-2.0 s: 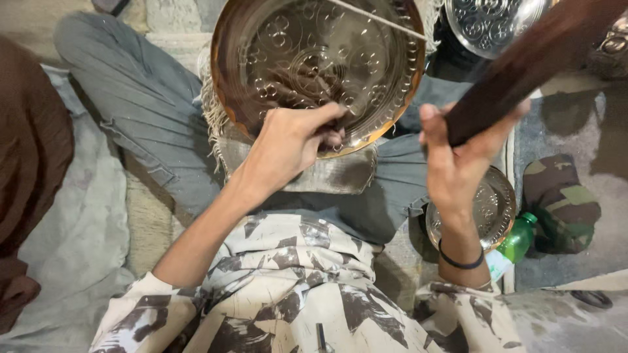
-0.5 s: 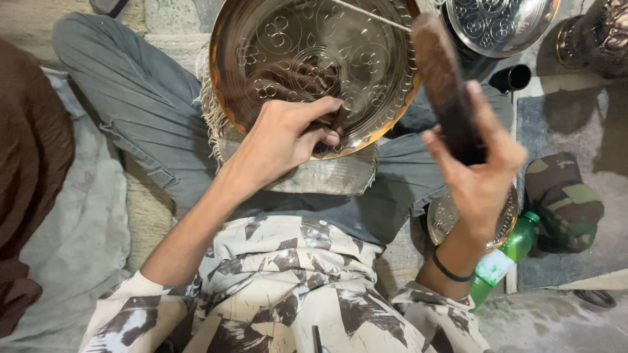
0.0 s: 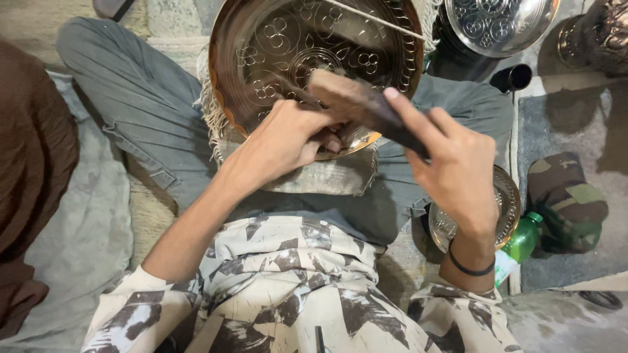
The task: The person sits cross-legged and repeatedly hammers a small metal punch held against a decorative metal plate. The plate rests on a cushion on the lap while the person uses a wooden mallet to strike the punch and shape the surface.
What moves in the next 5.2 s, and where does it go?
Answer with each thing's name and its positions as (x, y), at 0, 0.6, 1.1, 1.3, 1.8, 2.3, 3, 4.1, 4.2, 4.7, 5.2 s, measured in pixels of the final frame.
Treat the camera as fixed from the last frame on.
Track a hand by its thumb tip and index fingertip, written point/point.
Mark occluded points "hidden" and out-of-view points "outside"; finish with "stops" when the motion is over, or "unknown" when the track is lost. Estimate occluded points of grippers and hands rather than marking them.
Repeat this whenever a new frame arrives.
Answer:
dark wooden mallet: (368, 110) (412, 130) (442, 115) (522, 127) (435, 64) (322, 50) (429, 55) (387, 145) (427, 134) (378, 123) (526, 66)
small metal punch: (336, 127) (355, 142) (349, 133) (349, 134) (336, 121) (299, 119) (321, 114) (349, 138) (352, 137) (345, 136) (336, 125)
left hand: (319, 139)/(347, 117) (318, 152)/(361, 130) (320, 142)/(359, 120) (319, 146)/(356, 125) (306, 141)/(335, 112) (309, 135)/(305, 115) (303, 134)/(317, 106) (313, 150)/(353, 133) (314, 144)/(357, 120) (314, 146)/(351, 129) (313, 133)/(338, 111)
right hand: (409, 148)/(396, 99) (408, 161)/(431, 127) (410, 146)/(461, 109) (446, 141)/(538, 119) (406, 104)/(459, 32) (395, 99)/(349, 49) (418, 94)/(490, 23) (386, 178)/(412, 136) (402, 173)/(450, 132) (387, 169)/(397, 122) (453, 128)/(544, 93)

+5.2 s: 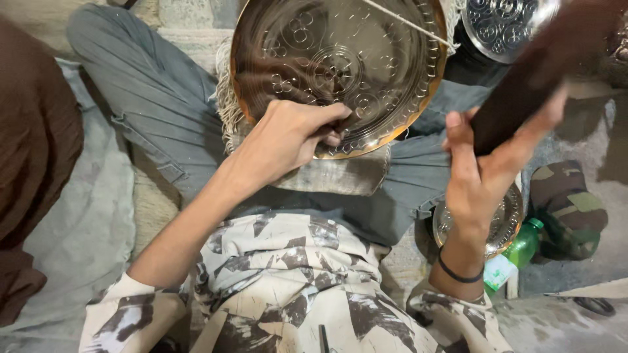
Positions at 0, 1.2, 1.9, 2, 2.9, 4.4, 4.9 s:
dark wooden mallet: (535, 74) (339, 76) (458, 75) (499, 72) (528, 113) (418, 134) (472, 112)
small metal punch: (342, 124) (298, 119) (320, 111) (335, 111) (353, 117) (372, 145) (366, 127)
left hand: (319, 131)/(346, 110) (311, 133)/(303, 121) (318, 132)/(324, 100) (333, 130)/(340, 98) (342, 132)/(359, 105) (339, 154)/(383, 138) (344, 141)/(365, 121)
right hand: (459, 132)/(551, 100) (424, 95)/(359, 36) (401, 119)/(431, 117) (422, 114)/(456, 100) (462, 150)/(480, 115) (418, 160)/(464, 126) (436, 146)/(495, 110)

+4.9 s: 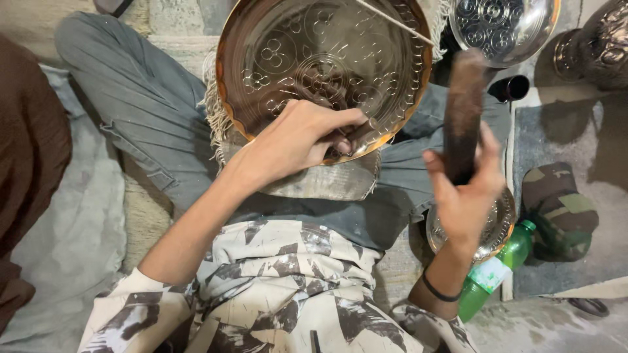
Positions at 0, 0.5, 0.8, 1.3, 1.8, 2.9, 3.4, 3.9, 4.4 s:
dark wooden mallet: (463, 116) (414, 104) (357, 105) (366, 108) (421, 125) (497, 128) (425, 56) (300, 60) (481, 135)
small metal punch: (359, 131) (353, 126) (329, 127) (328, 131) (354, 140) (348, 140) (322, 120) (290, 138) (341, 127)
left hand: (337, 146)/(358, 125) (327, 142)/(347, 117) (314, 142)/(332, 122) (314, 143)/(336, 114) (320, 151)/(357, 133) (317, 148)/(355, 128) (299, 144)/(320, 114) (306, 143)/(297, 130) (332, 143)/(345, 114)
right hand: (429, 150)/(485, 113) (412, 127)/(439, 72) (419, 132)/(384, 76) (420, 131)/(404, 78) (407, 148)/(457, 95) (421, 148)/(477, 117) (410, 112)/(400, 49) (379, 100)/(309, 36) (423, 124)/(465, 113)

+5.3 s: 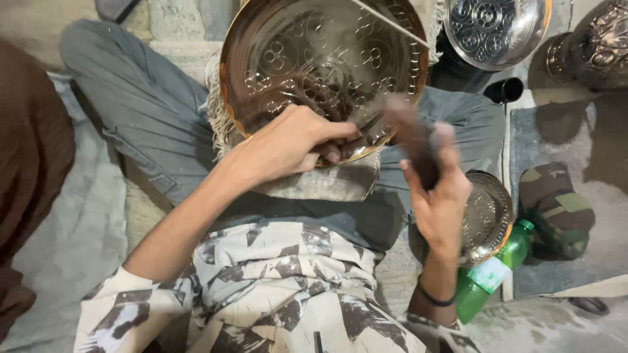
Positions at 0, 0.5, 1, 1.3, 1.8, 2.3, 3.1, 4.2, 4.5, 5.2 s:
dark wooden mallet: (412, 139) (432, 160) (487, 153) (427, 145) (353, 109) (407, 72) (379, 150) (368, 133) (363, 134) (352, 29)
small metal punch: (350, 145) (354, 154) (351, 144) (349, 145) (323, 127) (321, 123) (342, 149) (332, 142) (320, 131) (281, 134)
left hand: (319, 149)/(357, 134) (313, 157)/(354, 144) (316, 157)/(354, 136) (311, 156)/(352, 136) (300, 142)/(324, 113) (297, 145)/(316, 116) (302, 156)/(343, 142) (301, 146)/(341, 127) (295, 141)/(332, 112) (291, 139)/(286, 124)
right hand: (402, 163)/(447, 122) (396, 181)/(415, 145) (415, 164)/(487, 152) (388, 171)/(421, 132) (402, 132)/(380, 72) (389, 123)/(398, 66) (386, 176)/(414, 129) (389, 163)/(426, 119) (392, 162)/(416, 118) (403, 101)/(360, 39)

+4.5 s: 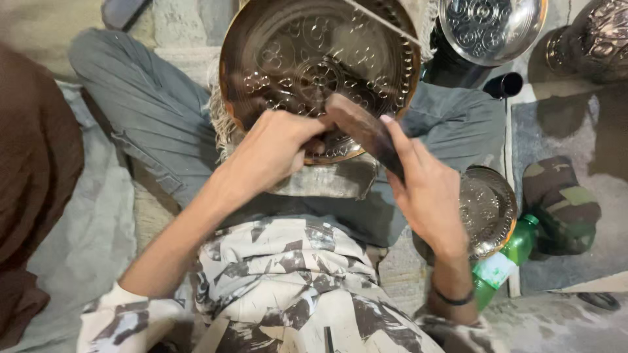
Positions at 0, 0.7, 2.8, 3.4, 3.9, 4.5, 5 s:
dark wooden mallet: (365, 133) (350, 29) (482, 47) (477, 138) (478, 82) (411, 99) (484, 123)
small metal punch: (322, 131) (284, 135) (225, 24) (347, 127) (350, 117) (357, 121) (369, 136)
left hand: (298, 141)/(333, 112) (293, 139)/(288, 125) (221, 3)/(235, 8) (348, 144)/(359, 116) (339, 133)/(356, 109) (349, 141)/(359, 117) (340, 150)/(372, 131)
right hand: (394, 160)/(417, 116) (403, 99)/(358, 38) (426, 70)/(469, 43) (436, 125)/(460, 119) (449, 117)/(464, 93) (439, 118)/(454, 87) (436, 130)/(488, 103)

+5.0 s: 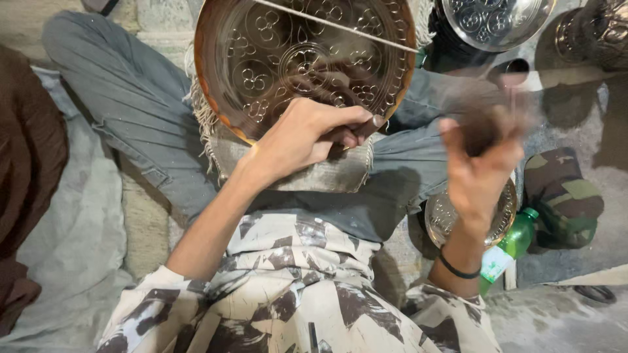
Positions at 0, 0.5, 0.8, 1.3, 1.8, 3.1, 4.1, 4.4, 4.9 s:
dark wooden mallet: (486, 113) (438, 121) (514, 90) (539, 62) (528, 30) (407, 125) (543, 104) (474, 84) (359, 76)
small metal punch: (366, 126) (358, 120) (356, 113) (356, 117) (330, 109) (362, 134) (362, 125) (342, 115) (310, 119)
left hand: (336, 141)/(369, 121) (331, 128)/(363, 107) (337, 126)/(357, 108) (338, 125)/(358, 103) (321, 129)/(333, 112) (333, 145)/(358, 131) (331, 138)/(359, 115) (328, 130)/(345, 109) (312, 135)/(320, 109)
right hand: (436, 121)/(491, 92) (423, 143)/(457, 111) (460, 125)/(511, 92) (441, 95)/(457, 96) (456, 66)/(466, 27) (425, 140)/(447, 95) (466, 118)/(526, 92) (434, 122)/(445, 81) (432, 88)/(400, 37)

